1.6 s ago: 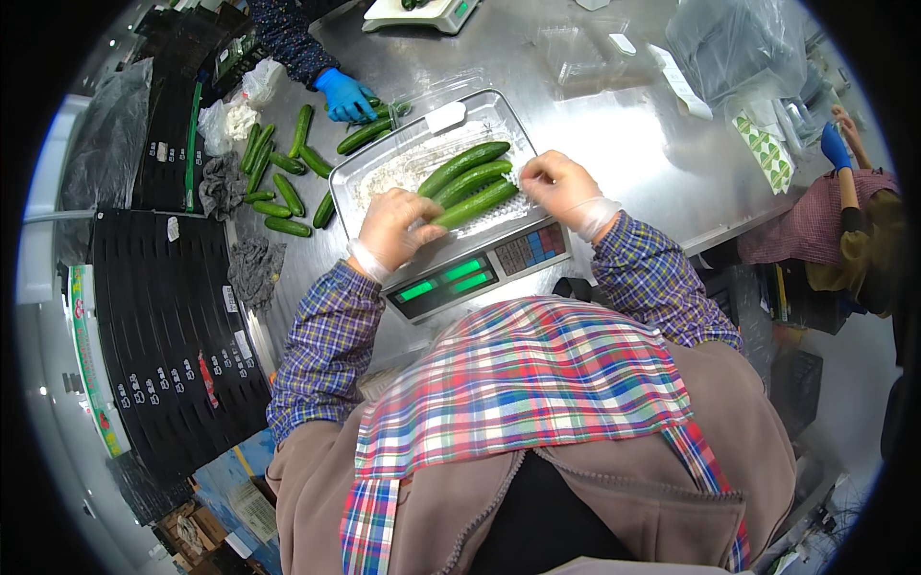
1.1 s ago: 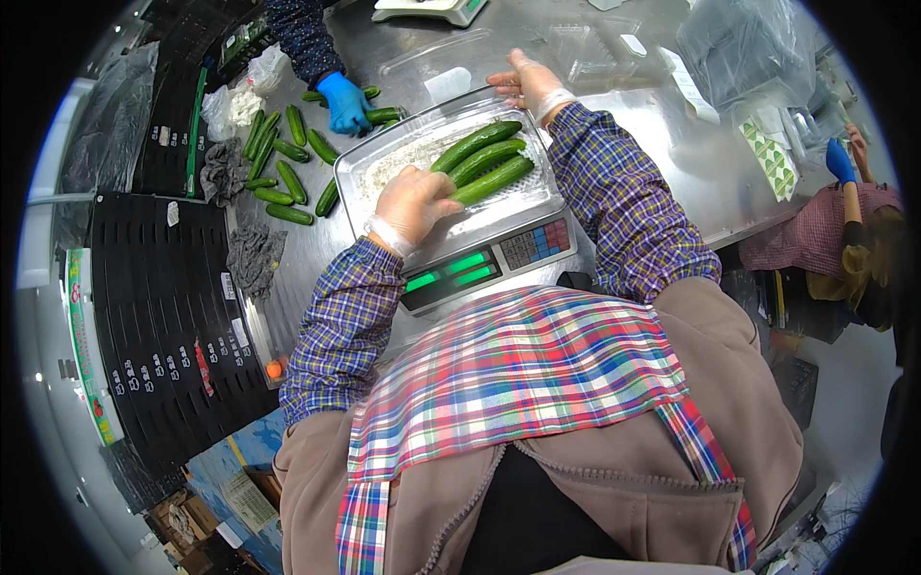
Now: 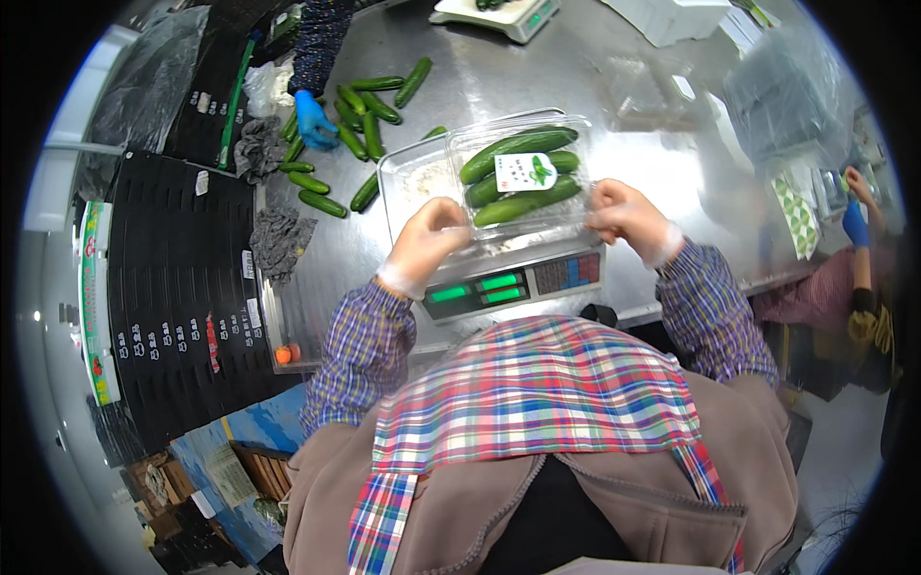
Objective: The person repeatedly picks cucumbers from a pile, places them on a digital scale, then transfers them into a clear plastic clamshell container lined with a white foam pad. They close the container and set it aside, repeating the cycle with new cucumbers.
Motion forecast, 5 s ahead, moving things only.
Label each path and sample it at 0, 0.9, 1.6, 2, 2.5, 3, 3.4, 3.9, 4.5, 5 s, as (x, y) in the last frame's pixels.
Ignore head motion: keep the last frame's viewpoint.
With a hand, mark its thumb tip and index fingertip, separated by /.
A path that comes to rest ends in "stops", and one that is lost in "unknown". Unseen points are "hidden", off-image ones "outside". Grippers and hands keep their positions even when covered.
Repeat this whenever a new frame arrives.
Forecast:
clear clamshell of cucumbers: (521, 175) (261, 152) (338, 64) (330, 62) stops
slender green cucumber: hidden (459, 148) (459, 148) (459, 148) (503, 155) (453, 150) (417, 148) (389, 138) (381, 122) (381, 122)
thick green cucumber: hidden (343, 140) (343, 140) (343, 140) (343, 140) (343, 140) (343, 140) (343, 140) (337, 170) (355, 156)
straight green cucumber: hidden (376, 185) (376, 185) (376, 185) (376, 185) (376, 185) (376, 185) (376, 185) (360, 177) (347, 170)
left hand: (465, 229)/(461, 212) (245, 164)/(258, 159) (319, 75)/(318, 82) (379, 145)/(384, 142) (495, 162)/(514, 152) (509, 159)/(526, 154) (426, 125)/(423, 123) (362, 132)/(371, 123) (413, 202)/(410, 185) (377, 197)/(387, 187)
right hand: (591, 222)/(601, 212) (638, 264)/(636, 256) (642, 317)/(641, 308) (632, 300)/(628, 292) (645, 325)/(641, 317) (634, 325)/(631, 316) (644, 334)/(641, 325) (639, 316)/(636, 307) (653, 320)/(649, 314) (642, 313)/(638, 306)

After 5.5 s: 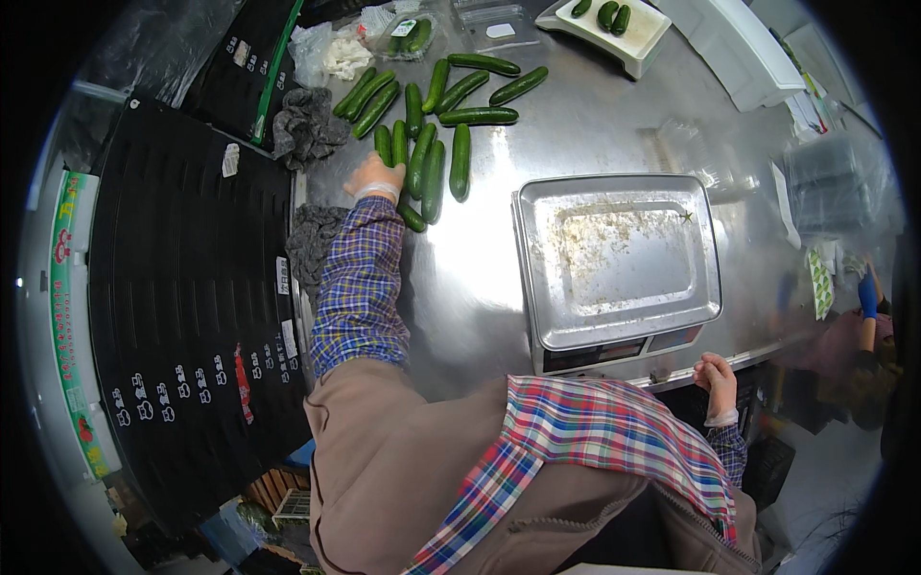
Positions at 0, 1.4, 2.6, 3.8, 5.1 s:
curved green cucumber: (368, 95) (368, 95) (378, 90) (657, 240) (657, 240)
light green cucumber: (436, 85) (437, 74) (625, 269) stops
dark green cucumber: (413, 109) (416, 69) (623, 231) (623, 231) (646, 261)
left hand: (402, 167)/(373, 158) (442, 89)/(411, 87) (371, 106)/(355, 103) (536, 131)/(531, 119) (622, 251)/(604, 246)
right hand: (708, 363)/(704, 357) (705, 376)/(701, 370) (689, 393)/(685, 388) (697, 371)/(693, 362) (696, 413)/(692, 414)

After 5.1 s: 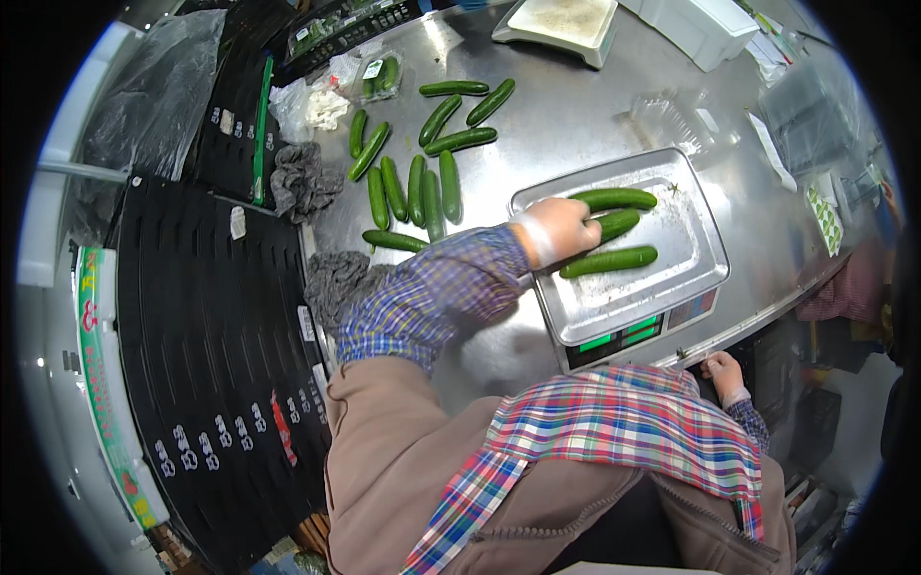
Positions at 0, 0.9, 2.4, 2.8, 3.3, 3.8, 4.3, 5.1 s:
clear clamshell container with label: (676, 124) (676, 124) (676, 124) (676, 124) (639, 110) (633, 106) (683, 66) (622, 198)
curved green cucumber: (612, 198) (612, 198) (567, 173) (594, 242) (508, 214) (500, 208) (495, 204) (515, 233)
light green cucumber: (609, 262) (609, 262) (609, 262) (586, 286) (533, 241) (546, 249) (545, 245) (564, 250)
dark green cucumber: (610, 227) (406, 124) stops
long green cucumber: (370, 151) (412, 100) (569, 185) (599, 256) (521, 213) (513, 196) (509, 191) (535, 222)
left hand: (589, 224)/(574, 225) (393, 110)/(385, 107) (541, 221)/(549, 147) (570, 297)/(584, 237) (526, 244)/(490, 209) (537, 235)/(487, 206) (538, 221)/(504, 188) (350, 116)/(331, 101)
right hand: (709, 361)/(705, 363) (718, 381)/(715, 386) (706, 293)/(700, 285) (658, 170)/(650, 161) (598, 114)/(608, 117) (598, 118)/(604, 115) (666, 64)/(670, 69) (644, 271)/(643, 256)

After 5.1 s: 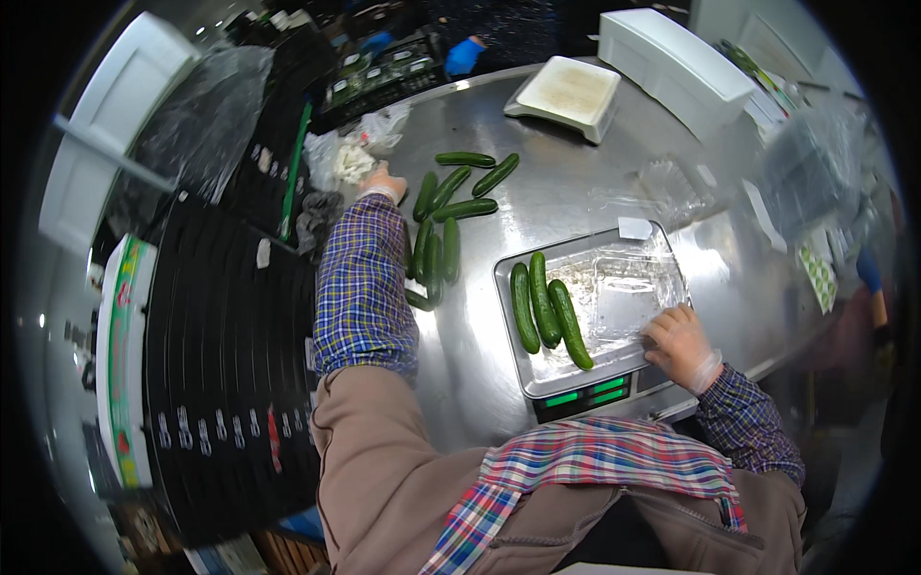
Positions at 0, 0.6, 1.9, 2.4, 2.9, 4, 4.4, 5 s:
white foam net pad: hidden hidden (419, 148) (560, 201) (742, 342) (671, 296) (705, 309) (705, 309)
curved green cucumber: (524, 308) (524, 308) (524, 308) (524, 308) (524, 308) (524, 308) (524, 308) (527, 282)
left hand: (398, 181)/(383, 163) (405, 149)/(396, 145) (412, 148)/(381, 125) (524, 166)/(530, 146) (662, 286)/(676, 238) (591, 283)/(593, 276) (596, 279)/(595, 280) (557, 309)/(500, 266)
right hand: (651, 352)/(650, 337) (700, 386)/(700, 368) (689, 386)/(686, 373) (694, 294)/(689, 273) (696, 279)/(654, 270) (634, 260)/(629, 258) (661, 263)/(657, 257) (673, 262)/(679, 231)

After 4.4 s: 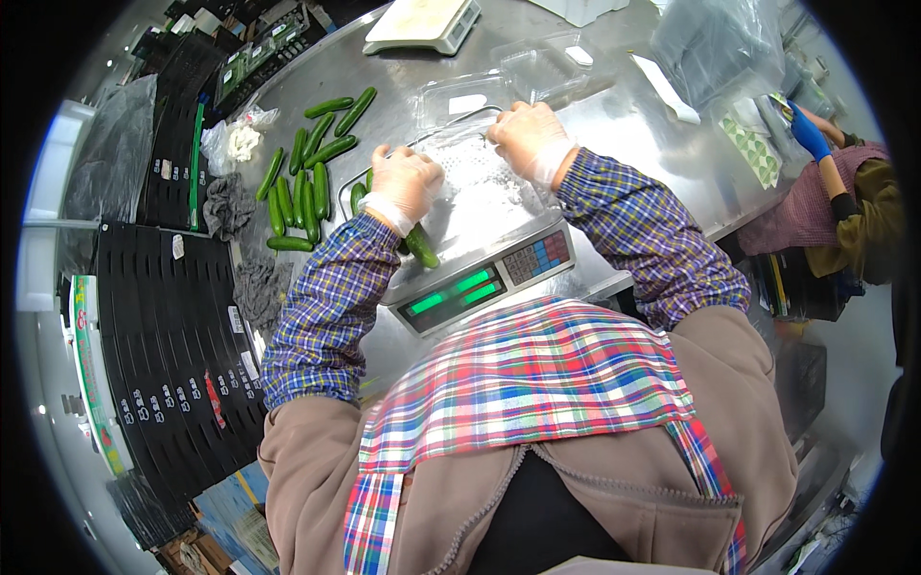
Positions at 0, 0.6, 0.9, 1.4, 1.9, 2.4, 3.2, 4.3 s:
clear clamshell container with label: (472, 155) (473, 156) (472, 153) (462, 177) (471, 175) (472, 176) (479, 170) (480, 177)
curved green cucumber: (358, 198) (359, 201) (358, 196) (346, 186) (458, 166) (458, 166) (462, 163) (472, 160)
light green cucumber: (420, 244) (410, 228) (408, 230) (385, 214) (478, 206) (498, 194) (498, 194) (488, 200)
long green cucumber: (373, 198) (377, 196) (377, 185) (359, 162) (475, 180) (472, 177) (482, 170) (480, 174)
left hand: (435, 179)/(436, 180) (405, 219)/(347, 194) (415, 217)/(356, 187) (394, 197)/(350, 153) (440, 213)/(424, 172) (446, 225)/(442, 217) (462, 212)/(461, 211) (448, 193)/(439, 201)
right hand: (506, 147)/(503, 142) (521, 142)/(526, 110) (515, 153)/(528, 115) (507, 159)/(504, 128) (527, 152)/(517, 129) (513, 156)/(507, 148) (515, 153)/(506, 141) (520, 62)/(492, 74)

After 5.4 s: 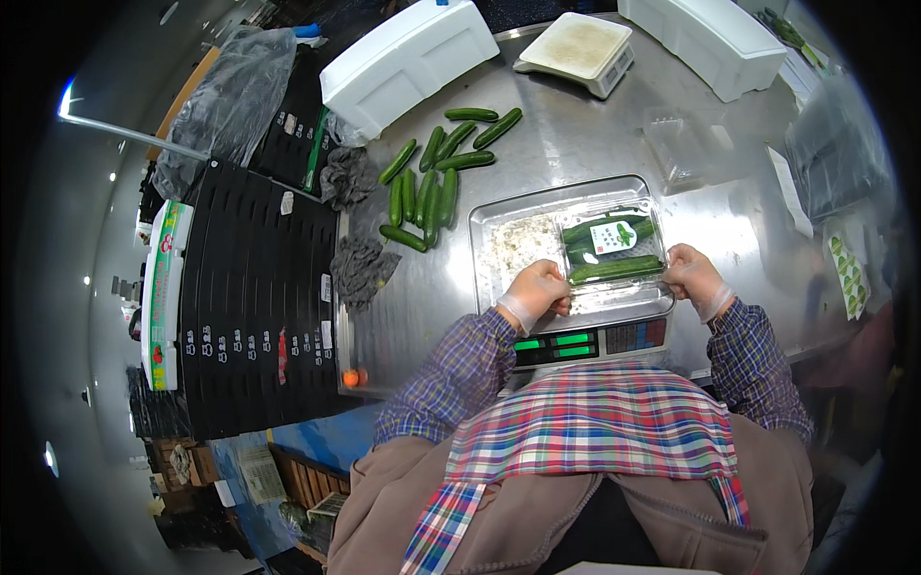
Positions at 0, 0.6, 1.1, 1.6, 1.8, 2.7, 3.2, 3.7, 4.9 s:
clear clamshell container with label: (610, 244) (551, 229) (435, 108) (468, 94) (466, 96) (415, 47) hidden hidden hidden
curved green cucumber: (604, 224) (545, 199) hidden hidden hidden hidden hidden hidden hidden
light green cucumber: (614, 269) (567, 255) hidden hidden hidden hidden hidden hidden hidden
long green cucumber: (609, 241) (556, 216) hidden hidden hidden hidden hidden hidden hidden
straight green cucumber: (433, 213) (433, 213) (433, 213) (433, 213) (433, 213) (433, 213) (433, 213) (439, 193) hidden
left hand: (568, 285)/(566, 278) (515, 237)/(529, 230) (409, 117)/(429, 120) (443, 99)/(459, 103) (443, 101)/(456, 105) (411, 55)/(430, 65) (430, 186)/(397, 193) (464, 216)/(428, 196) (401, 101)/(398, 94)
right hand: (664, 277)/(669, 264) (655, 275)/(649, 263) (714, 335)/(715, 325) (704, 351)/(702, 344) (703, 352)/(702, 344) (706, 355)/(703, 347) (710, 352)/(707, 343) (718, 356)/(715, 348) (724, 367)/(721, 361)

